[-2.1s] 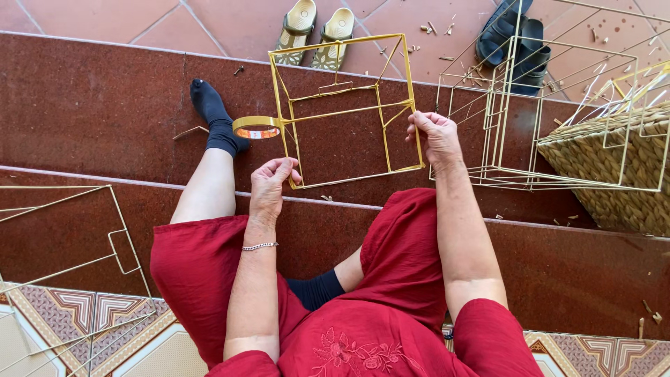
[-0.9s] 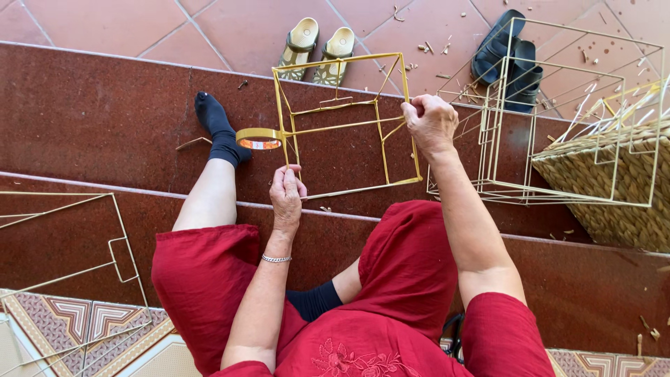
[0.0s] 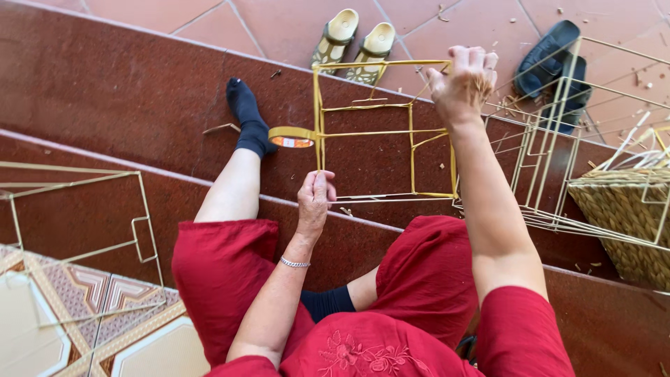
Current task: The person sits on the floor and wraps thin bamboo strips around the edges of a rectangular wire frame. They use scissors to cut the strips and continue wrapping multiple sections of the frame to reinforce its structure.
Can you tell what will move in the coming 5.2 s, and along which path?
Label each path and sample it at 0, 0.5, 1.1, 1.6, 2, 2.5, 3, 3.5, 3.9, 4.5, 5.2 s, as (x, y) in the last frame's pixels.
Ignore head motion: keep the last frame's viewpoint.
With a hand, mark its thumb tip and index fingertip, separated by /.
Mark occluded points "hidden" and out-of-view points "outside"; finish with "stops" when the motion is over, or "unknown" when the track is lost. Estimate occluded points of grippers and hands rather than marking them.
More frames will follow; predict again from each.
yellow-wrapped rectangular wire frame: (385, 131) (386, 136) (357, 119) (385, 126) (384, 126) (390, 133) (389, 133) (387, 132) (397, 128) (402, 125) (396, 123)
roll of yellow tape: (292, 137) (295, 139) (369, 110) (438, 131) (359, 133) (292, 136) (272, 132) (273, 126) (291, 155) hidden hidden
left hand: (322, 175)/(331, 178) (292, 166)/(272, 156) (350, 128)/(338, 115) (434, 128)/(431, 146) (378, 121)/(373, 131) (323, 138)/(301, 130) (325, 130)/(315, 113) (332, 137)/(323, 132) (349, 148)/(339, 146) stops
right hand: (432, 68)/(448, 55) (318, 138)/(324, 140) (398, 110)/(400, 113) (454, 128)/(454, 129) (454, 128)/(456, 129) (455, 132)/(457, 132) (454, 133)/(464, 120) (447, 137)/(455, 139) (463, 112)/(463, 118) (366, 141)/(367, 137) (472, 108)/(474, 122)

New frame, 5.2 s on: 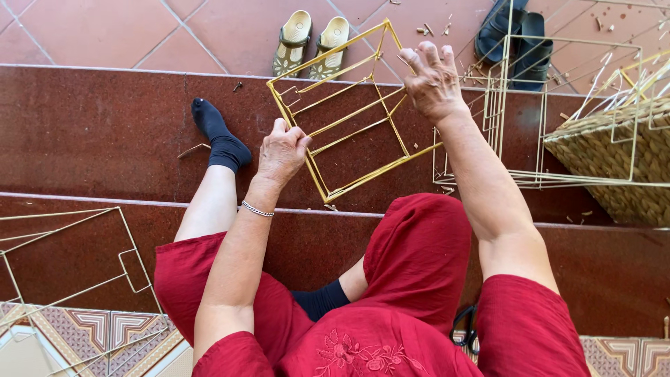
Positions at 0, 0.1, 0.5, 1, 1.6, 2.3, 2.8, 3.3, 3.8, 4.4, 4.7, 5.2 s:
yellow-wrapped rectangular wire frame: (353, 111) (352, 109) (354, 101) (354, 104) (361, 108) (360, 111) (361, 105) (361, 105) (371, 97) (353, 91) (334, 91) (314, 90)
roll of yellow tape: hidden hidden (296, 149) (293, 159) (302, 150) (304, 156) (304, 155) (326, 220) (343, 163) (319, 116) (326, 102) (330, 75)
black scissors: (468, 323) (468, 323) (468, 323) (488, 293) (469, 265) (293, 205) (295, 189) (453, 234) (505, 299) (513, 260) stops
left hand: (309, 139)/(302, 140) (308, 137)/(301, 138) (297, 127)/(280, 105) (297, 134)/(296, 133) (305, 141)/(304, 141) (307, 141)/(305, 140) (307, 144)/(304, 144) (334, 208)/(332, 205) (340, 152)/(338, 155) (311, 78)/(312, 81) (334, 54)/(327, 58) (342, 27)/(338, 33)
right hand: (418, 82)/(423, 95) (410, 87)/(414, 84) (533, 200)/(528, 201) (472, 305)/(493, 298) (508, 277)/(487, 242) (342, 180)/(338, 191) (325, 175)/(331, 181) (462, 237)/(481, 208) (484, 296)/(514, 289) (507, 245)/(516, 237) (414, 157)/(436, 120) (388, 127)/(387, 132)

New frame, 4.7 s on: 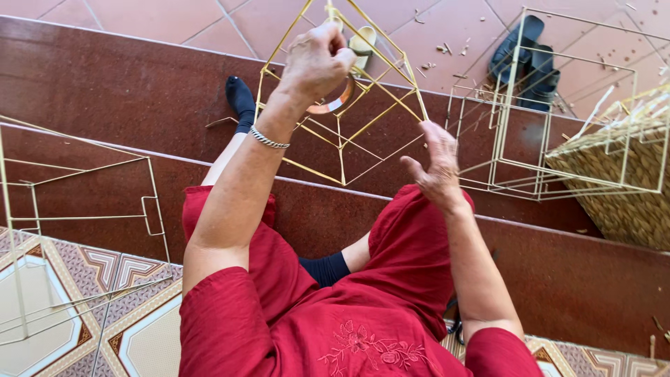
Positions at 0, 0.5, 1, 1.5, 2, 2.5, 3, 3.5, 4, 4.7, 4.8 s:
yellow-wrapped rectangular wire frame: (340, 89) (323, 86) (349, 97) (357, 98) (357, 98) (357, 98) (356, 93) (361, 95) (356, 99) stops
roll of yellow tape: (331, 94) (335, 58) (295, 70) (330, 155) (361, 180) (385, 165) (386, 147) (352, 157) (285, 164) hidden hidden
left hand: (344, 51)/(337, 54) (355, 29)/(350, 34) (293, 73)/(293, 73) (331, 164)/(335, 162) (356, 188)/(364, 181) (372, 194)/(375, 182) (383, 160)/(380, 158) (345, 163)/(344, 169) (300, 163)/(283, 167) (305, 159)/(306, 157) (309, 161)/(305, 158)
right hand: (406, 158)/(430, 125) (387, 129)/(385, 135) (412, 125)/(400, 135) (417, 132)/(426, 125) (371, 186)/(371, 180) (410, 162)/(413, 166) (420, 145)/(423, 149) (422, 147)/(434, 141) (416, 153)/(427, 149) (416, 151)/(409, 148) (414, 153)/(408, 149)

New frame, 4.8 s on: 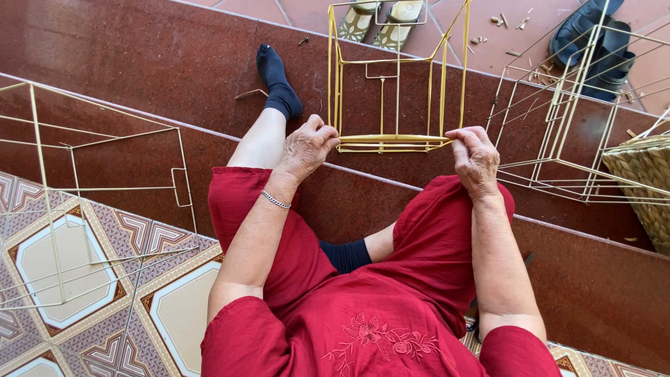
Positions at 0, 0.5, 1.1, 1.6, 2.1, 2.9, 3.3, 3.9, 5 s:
roll of yellow tape: hidden hidden hidden hidden hidden (338, 150) (338, 150) (338, 150) (335, 170)
left hand: (338, 140)/(334, 136) (360, 138)/(352, 138) (369, 148)/(365, 145) (368, 147)/(362, 150) (369, 151)/(364, 150) (420, 129)/(414, 130) (416, 127)/(412, 140) (400, 145)/(402, 121) (351, 152)/(350, 148)
right hand: (456, 139)/(450, 134) (468, 111)/(473, 107) (412, 121)/(406, 132) (428, 114)/(421, 126) (454, 104)/(451, 111) (449, 109)/(443, 113) (453, 108)/(440, 111) (475, 102)/(468, 109) (360, 148)/(360, 144)

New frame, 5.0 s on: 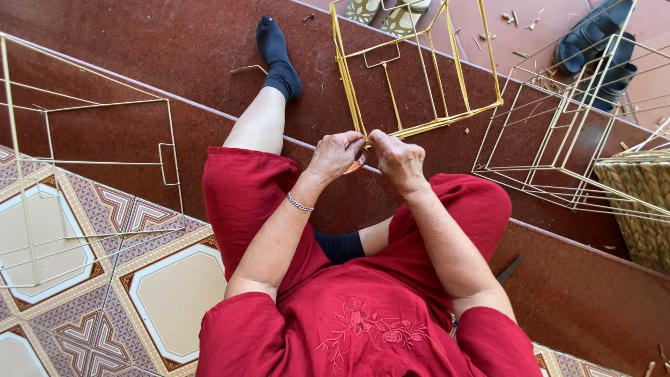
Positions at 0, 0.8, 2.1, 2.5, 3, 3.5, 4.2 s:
roll of yellow tape: (353, 161) hidden (350, 161) (339, 162) (346, 153) (344, 154) (337, 158)
black scissors: (507, 274) (507, 274) (490, 301) (491, 285) (400, 204) (397, 196) (371, 171)
left hand: (362, 144)/(361, 140) (371, 137)/(365, 138) (370, 128)/(361, 130) (356, 133)/(354, 132) (356, 129)/(353, 128) (357, 131)/(354, 131) (356, 133)/(354, 134)
right hand: (373, 140)/(374, 137) (380, 140)/(383, 124) (466, 312)/(498, 306) (496, 294)/(484, 266) (409, 207)/(388, 200) (410, 200)/(390, 193) (380, 178)/(373, 172)

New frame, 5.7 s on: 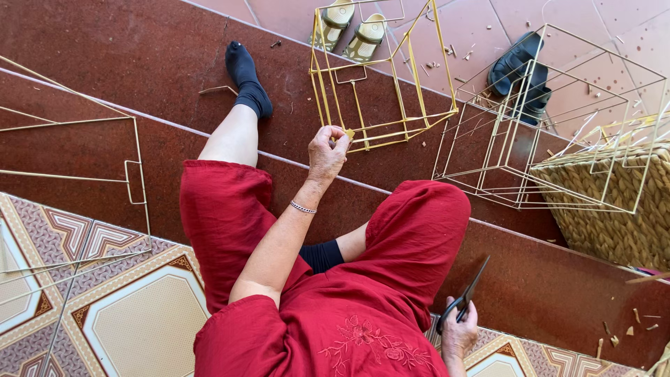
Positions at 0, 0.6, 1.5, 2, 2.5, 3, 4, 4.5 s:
yellow-wrapped rectangular wire frame: (382, 75) (372, 88) (355, 93) (372, 88) (373, 94) (354, 91) (365, 84) (354, 83)
roll of yellow tape: (343, 137) (340, 166) (315, 169) (304, 167) (304, 166) (315, 174) (372, 166) (379, 156)
black scissors: (463, 298) (468, 262) stops
left hand: (346, 136)/(343, 139) (342, 162)/(338, 165) (316, 164)/(315, 165) (305, 155)/(306, 155) (302, 155)/(302, 156) (316, 161)/(317, 161) (377, 180)/(379, 154) (394, 148)/(389, 146)
right hand: (450, 297)/(470, 298) (464, 263)/(479, 255) (425, 118)/(422, 108) (439, 98)/(465, 95) (408, 138)/(427, 108) (416, 136)/(422, 121) (394, 156)/(399, 159) (428, 129)/(430, 133)

